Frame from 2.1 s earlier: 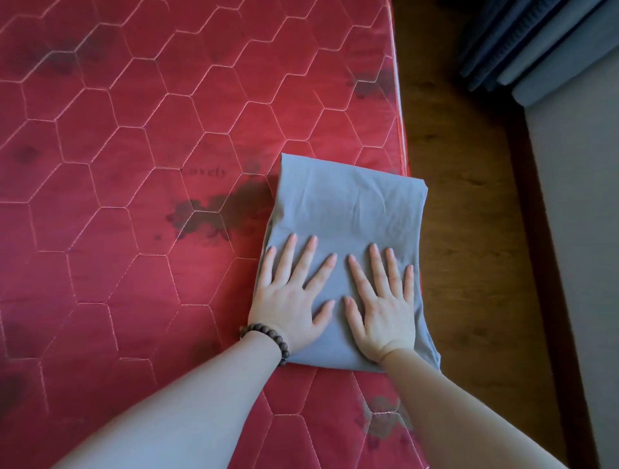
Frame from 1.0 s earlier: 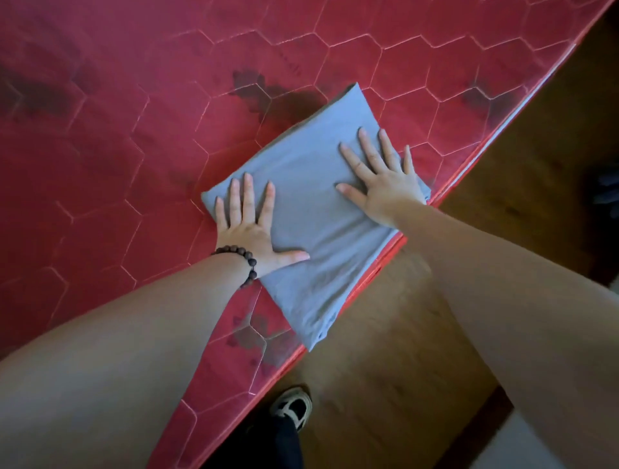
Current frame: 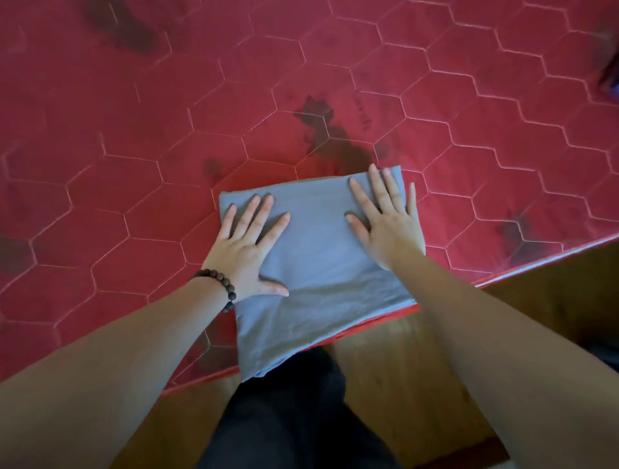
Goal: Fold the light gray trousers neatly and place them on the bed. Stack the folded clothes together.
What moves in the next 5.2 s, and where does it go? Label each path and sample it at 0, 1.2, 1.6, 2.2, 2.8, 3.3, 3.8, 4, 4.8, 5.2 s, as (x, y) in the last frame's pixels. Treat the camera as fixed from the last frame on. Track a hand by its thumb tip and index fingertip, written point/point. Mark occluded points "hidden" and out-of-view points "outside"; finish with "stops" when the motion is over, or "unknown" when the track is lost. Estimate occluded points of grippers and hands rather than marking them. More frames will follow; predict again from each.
stack of folded white and blue clothes: outside outside outside outside outside outside outside outside (482, 229) (343, 251)
left hand: (290, 288)/(283, 211) (289, 220)/(253, 188) (419, 229)/(386, 170) outside outside outside outside outside (443, 246)/(398, 199) (285, 264)/(246, 226)
right hand: (352, 213)/(357, 178) (360, 213)/(374, 173) (480, 220)/(499, 169) outside outside outside outside outside (568, 204)/(566, 152) (397, 233)/(397, 186)

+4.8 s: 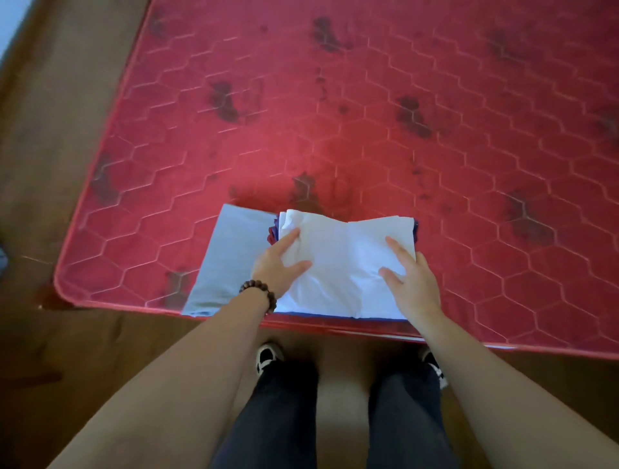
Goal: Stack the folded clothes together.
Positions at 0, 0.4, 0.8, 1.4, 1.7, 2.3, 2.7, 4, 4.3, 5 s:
stack of folded clothes topped by light gray trousers: (242, 259) (242, 259) (242, 259) (242, 259) (242, 259) (235, 282) (236, 293) (553, 439) outside outside
stack of folded white and blue clothes: (343, 266) (268, 253) (269, 257) (269, 260) (269, 260) (264, 259) (265, 262) (531, 351) outside outside
left hand: (309, 259)/(298, 228) (234, 245)/(226, 219) (228, 247)/(220, 221) (253, 249)/(258, 228) (255, 250)/(257, 228) (243, 253)/(228, 223) (241, 258)/(229, 225) (506, 341)/(478, 284) outside/(589, 300) outside
right hand: (383, 264)/(388, 235) (300, 252)/(308, 226) (301, 262)/(312, 239) (271, 256)/(277, 234) (287, 258)/(292, 237) (298, 255)/(315, 235) (306, 257)/(318, 237) (576, 346)/(598, 313) outside outside

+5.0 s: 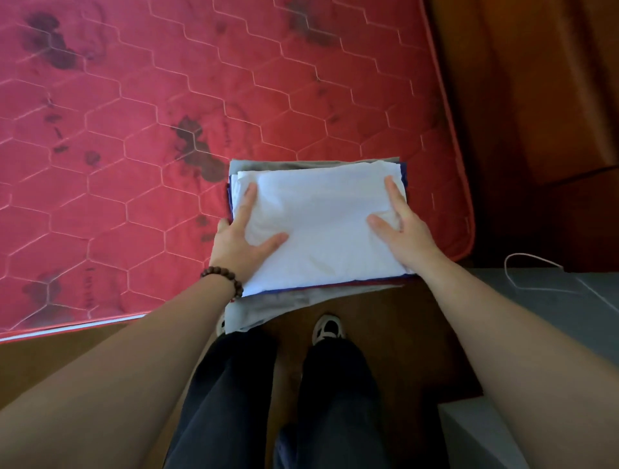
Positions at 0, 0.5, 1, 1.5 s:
stack of folded clothes topped by light gray trousers: (309, 297) (346, 276) stops
stack of folded white and blue clothes: (321, 227) (351, 217) stops
left hand: (287, 230)/(251, 182) (322, 220)/(297, 187) (339, 210)/(329, 181) (334, 213)/(304, 178)
right hand: (369, 211)/(388, 174) (388, 206)/(402, 177) (342, 205)/(346, 178) (368, 209)/(375, 178)

